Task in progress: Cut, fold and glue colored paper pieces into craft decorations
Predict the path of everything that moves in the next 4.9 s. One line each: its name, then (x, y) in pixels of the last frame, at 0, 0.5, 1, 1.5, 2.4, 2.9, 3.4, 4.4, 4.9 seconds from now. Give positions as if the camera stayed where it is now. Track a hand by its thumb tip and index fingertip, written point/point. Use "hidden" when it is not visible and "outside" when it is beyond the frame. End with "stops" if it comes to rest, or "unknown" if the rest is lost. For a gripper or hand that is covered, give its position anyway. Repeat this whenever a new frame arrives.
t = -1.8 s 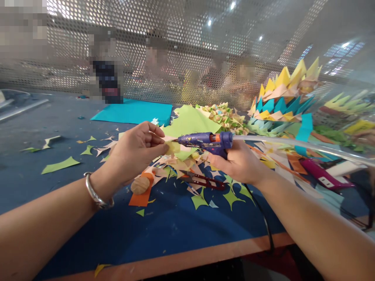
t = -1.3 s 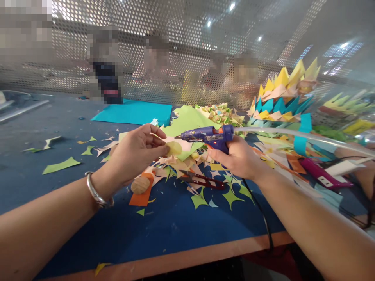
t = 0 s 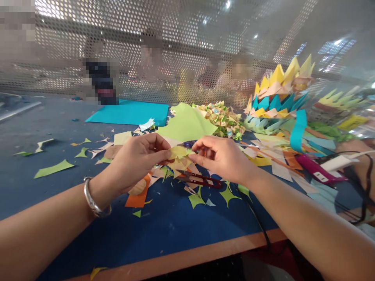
small yellow paper piece: (179, 153) (181, 159) (182, 161) (182, 159) (183, 159) (174, 178) (154, 187) stops
red thread snips: (202, 180) (202, 180) (202, 180) (202, 180) (202, 180) (191, 176) (190, 175) (199, 177) (201, 172)
left hand: (175, 153)/(170, 153) (181, 154)/(180, 161) (185, 160)/(179, 156) (183, 164)/(181, 160) (185, 164)/(178, 163) (168, 178)/(172, 173) (153, 164)/(156, 160) (164, 168)/(174, 155) (164, 163)/(162, 162)
right hand: (189, 158)/(195, 156) (189, 160)/(194, 165) (188, 161)/(193, 166) (187, 161)/(192, 167) (186, 162)/(191, 169) (193, 176)/(195, 176) (197, 177)/(199, 177) (198, 174)/(196, 172) (202, 168)/(194, 159)

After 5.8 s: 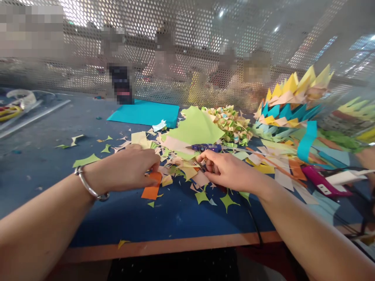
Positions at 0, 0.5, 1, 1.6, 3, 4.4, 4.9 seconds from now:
red thread snips: (203, 167) (206, 165) (205, 155) (194, 142) (191, 142) (194, 148) (195, 149)
orange paper rectangle: (152, 186) (145, 168) (179, 153) (184, 150) (172, 142) stops
left hand: (159, 179)/(155, 178) (139, 166)/(139, 172) (185, 146)/(182, 150) (186, 143)/(181, 148) (182, 140)/(181, 141) stops
right hand: (210, 174)/(199, 165) (210, 172)/(212, 173) (205, 159)/(212, 160) (187, 148)/(194, 154) (191, 140)/(190, 150) (187, 149)/(195, 160) (187, 150)/(196, 161)

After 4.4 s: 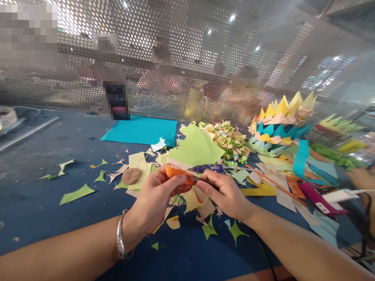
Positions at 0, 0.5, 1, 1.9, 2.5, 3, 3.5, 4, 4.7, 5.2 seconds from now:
orange paper rectangle: (179, 176) (180, 176) (181, 177) (182, 180) (183, 181) (185, 183) (186, 182) (186, 183) (188, 186) (189, 187)
left hand: (191, 174)/(188, 176) (191, 175)/(189, 175) (192, 177)/(191, 176) (194, 180)/(192, 178) (196, 179)/(194, 179) (196, 182)/(193, 185) (194, 179)/(189, 179) (194, 180)/(189, 181) (196, 183)/(191, 184) (196, 184)/(191, 187)

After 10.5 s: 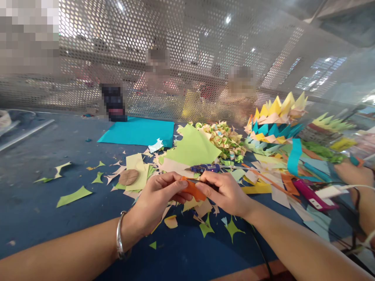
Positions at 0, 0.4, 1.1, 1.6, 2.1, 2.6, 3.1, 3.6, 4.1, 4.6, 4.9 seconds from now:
red thread snips: (204, 183) (204, 183) (203, 183) (204, 185) (204, 185) (204, 185) (203, 188) (200, 186) (199, 186) (199, 192) (206, 191)
orange paper rectangle: (192, 189) (193, 189) (193, 190) (196, 193) (197, 196) (184, 210) (181, 209) stops
thin orange paper sliver: hidden hidden hidden (198, 189) (196, 190) (176, 227) (179, 225) stops
left hand: (192, 183)/(188, 189) (193, 183)/(188, 189) (191, 182)/(187, 188) (195, 186)/(193, 194) (195, 189)/(191, 196) (186, 192)/(179, 204) unknown
right hand: (197, 186)/(207, 194) (197, 186)/(207, 195) (197, 188)/(205, 194) (196, 189)/(203, 195) (195, 190)/(203, 196) (197, 189)/(206, 197) (193, 195)/(203, 195) (189, 192)/(197, 193) (187, 193)/(196, 193) (188, 201)/(197, 199) (195, 198)/(203, 197)

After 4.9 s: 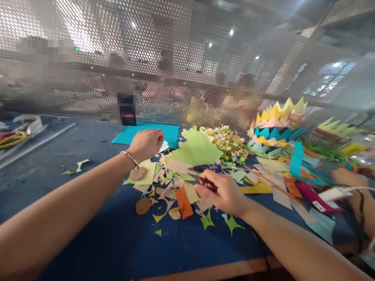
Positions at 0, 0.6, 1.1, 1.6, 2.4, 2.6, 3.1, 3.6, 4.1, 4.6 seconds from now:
red thread snips: (206, 183) (212, 182) (206, 189) (205, 193) (204, 195) (203, 197) hidden hidden hidden hidden
thin orange paper sliver: (181, 222) (181, 222) (181, 222) (182, 220) (189, 181) (186, 175) (188, 174) (189, 177) (193, 187) (195, 186)
left hand: (159, 142)/(162, 142) (181, 200)/(181, 194) (183, 212)/(185, 207) (182, 221)/(191, 217) (195, 197)/(192, 195) (195, 190)/(189, 182) (195, 191)/(192, 187) (197, 193)/(194, 196) (201, 203)/(197, 209) (201, 205)/(197, 209)
right hand: (196, 189)/(203, 190) (200, 185)/(211, 188) (193, 193)/(205, 193) (196, 199)/(206, 197) (197, 201)/(206, 197) (196, 203)/(205, 198) (196, 201)/(191, 193) (199, 203)/(196, 203) (196, 200)/(199, 198) (197, 198)/(200, 189)

